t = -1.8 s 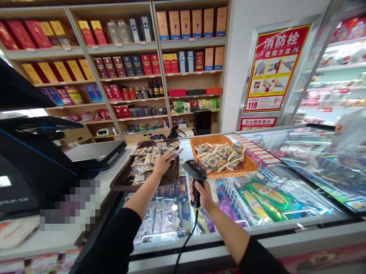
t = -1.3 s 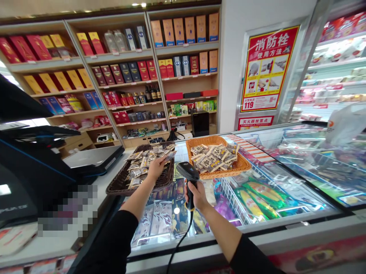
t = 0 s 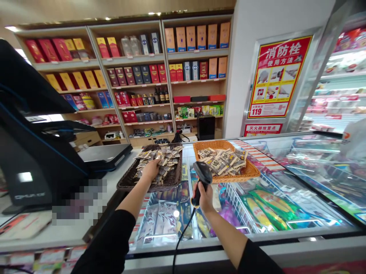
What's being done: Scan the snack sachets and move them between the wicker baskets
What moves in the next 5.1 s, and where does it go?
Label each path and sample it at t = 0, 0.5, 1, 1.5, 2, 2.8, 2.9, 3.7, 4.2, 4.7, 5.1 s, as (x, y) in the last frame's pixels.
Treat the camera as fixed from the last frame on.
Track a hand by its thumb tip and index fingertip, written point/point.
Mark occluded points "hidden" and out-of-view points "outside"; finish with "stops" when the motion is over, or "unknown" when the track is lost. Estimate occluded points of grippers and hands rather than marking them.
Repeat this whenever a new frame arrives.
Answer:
black corded barcode scanner: (202, 176) (195, 177) (195, 178) (193, 179) (224, 171) (208, 172) (200, 173) (201, 176) (201, 176) (187, 182) (186, 183)
snack sachet: (160, 161) (170, 155) (174, 163) (176, 162) (184, 153) hidden hidden hidden hidden hidden hidden
left hand: (157, 167)/(161, 159) (173, 157)/(173, 156) (174, 168)/(175, 160) (175, 168)/(177, 162) (178, 159)/(188, 154) (172, 164)/(172, 162) (167, 169)/(166, 166) (165, 168)/(167, 163) (164, 162)/(166, 157) (166, 163)/(161, 154) (168, 163)/(163, 157)
right hand: (198, 181)/(195, 186) (193, 182)/(192, 184) (193, 184)/(192, 186) (191, 185)/(190, 186) (219, 172)/(217, 171) (205, 176)/(202, 178) (198, 178)/(195, 181) (198, 181)/(195, 187) (198, 182)/(195, 184) (187, 189)/(186, 190) (185, 190)/(186, 193)

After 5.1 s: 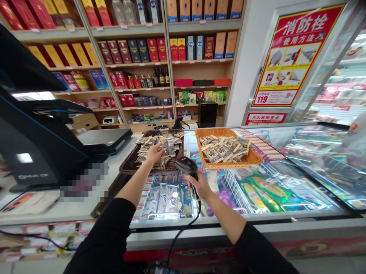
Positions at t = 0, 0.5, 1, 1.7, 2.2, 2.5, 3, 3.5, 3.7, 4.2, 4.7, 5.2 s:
black corded barcode scanner: (188, 168) (241, 156) (249, 159) (200, 157) (200, 159) (200, 159) (201, 158) (196, 158) (195, 158) (196, 160) (235, 153) (232, 152)
snack sachet: (168, 147) (203, 139) (223, 152) hidden hidden hidden hidden hidden hidden hidden hidden hidden
snack sachet: hidden hidden hidden hidden hidden (164, 151) (169, 151) (176, 138) (176, 140) (176, 141) (213, 146) hidden
left hand: (169, 149)/(164, 144) (196, 145)/(205, 142) (221, 154)/(230, 151) (164, 156)/(156, 148) (162, 153)/(152, 152) (164, 154)/(164, 151) (167, 155)/(167, 151) (177, 140)/(174, 139) (177, 142)/(174, 140) (176, 143)/(172, 139) (214, 146)/(219, 143) (208, 140)/(209, 136)
right hand: (187, 175)/(187, 178) (237, 158)/(233, 158) (244, 158)/(239, 161) (197, 161)/(196, 163) (198, 163)/(195, 162) (197, 163)/(195, 163) (197, 163)/(195, 164) (194, 164)/(193, 166) (192, 164)/(193, 167) (194, 163)/(195, 168) (233, 154)/(222, 150) (230, 153)/(226, 154)

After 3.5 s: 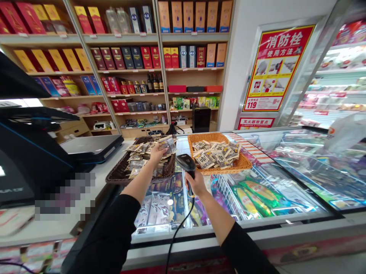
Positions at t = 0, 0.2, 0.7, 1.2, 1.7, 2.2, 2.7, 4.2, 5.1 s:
black corded barcode scanner: (187, 165) (186, 166) (188, 167) (226, 160) (223, 159) (186, 164) (188, 165) (230, 161) (190, 166)
snack sachet: (168, 145) (168, 147) (168, 148) (205, 152) hidden hidden hidden hidden hidden
snack sachet: hidden hidden hidden hidden hidden (154, 168) (164, 153) (202, 154) hidden
left hand: (169, 147)/(166, 146) (169, 149)/(166, 147) (168, 150)/(165, 146) (206, 152)/(211, 149) (200, 147)/(201, 142) (160, 174)/(154, 171) (163, 157)/(162, 152) (191, 154)/(201, 152) (156, 153)/(152, 151)
right hand: (185, 172)/(185, 173) (183, 172)/(185, 175) (185, 171)/(187, 176) (224, 160)/(214, 157) (221, 160)/(217, 160) (184, 168)/(182, 172) (185, 169)/(183, 170) (228, 161)/(222, 160) (187, 170)/(186, 172)

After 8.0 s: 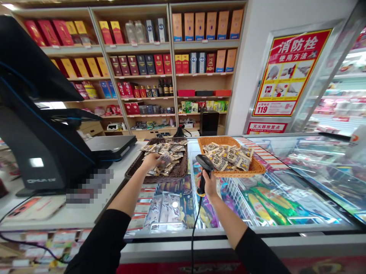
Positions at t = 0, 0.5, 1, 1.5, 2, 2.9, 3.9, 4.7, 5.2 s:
black corded barcode scanner: (205, 167) (198, 169) (197, 170) (215, 164) (258, 163) (209, 163) (205, 167) (200, 170) (222, 162)
snack sachet: (164, 160) (181, 155) (181, 154) (180, 146) (225, 150) hidden hidden hidden hidden
snack sachet: hidden hidden hidden hidden hidden hidden hidden (184, 150) (192, 144)
left hand: (164, 163)/(162, 162) (181, 160)/(180, 155) (182, 160)/(181, 156) (177, 153)/(180, 148) (219, 159)/(231, 162) (153, 164)/(152, 159) unknown
right hand: (203, 169)/(202, 171) (197, 174)/(194, 176) (197, 174)/(194, 177) (214, 167)/(211, 168) (254, 163)/(249, 166) (207, 167)/(206, 172) (203, 173)/(202, 176) (199, 176)/(200, 179) (219, 166)/(218, 169)

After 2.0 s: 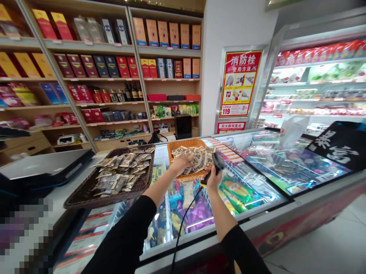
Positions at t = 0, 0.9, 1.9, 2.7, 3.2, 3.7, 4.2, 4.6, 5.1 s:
black corded barcode scanner: (217, 163) (172, 171) (168, 177) (163, 181) (185, 168) (206, 163) (178, 169) (171, 173) (162, 178)
snack sachet: hidden hidden hidden (149, 161) (156, 154) (193, 159) hidden hidden hidden
snack sachet: hidden hidden hidden hidden hidden hidden hidden (129, 180) (147, 166)
left hand: (186, 165)/(197, 165) (113, 182)/(112, 177) unknown
right hand: (213, 164)/(211, 167) (170, 176)/(170, 181) (165, 183)/(166, 186) (161, 187)/(164, 190) (182, 173)/(182, 175) (202, 166)/(201, 167) (176, 174)/(175, 179) (167, 179)/(167, 180) (160, 183)/(160, 185)

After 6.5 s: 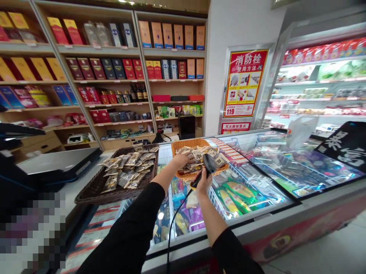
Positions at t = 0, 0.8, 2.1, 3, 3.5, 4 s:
black corded barcode scanner: (209, 166) (174, 171) (175, 172) (158, 181) (167, 174) (207, 164)
snack sachet: hidden hidden hidden (141, 166) (142, 163) (187, 163)
left hand: (187, 162)/(195, 164) (131, 176)/(125, 179) unknown
right hand: (204, 168)/(202, 169) (171, 175)/(172, 177) (171, 177)/(172, 178) (157, 191)/(161, 193) (166, 181)/(169, 186) (202, 166)/(201, 166)

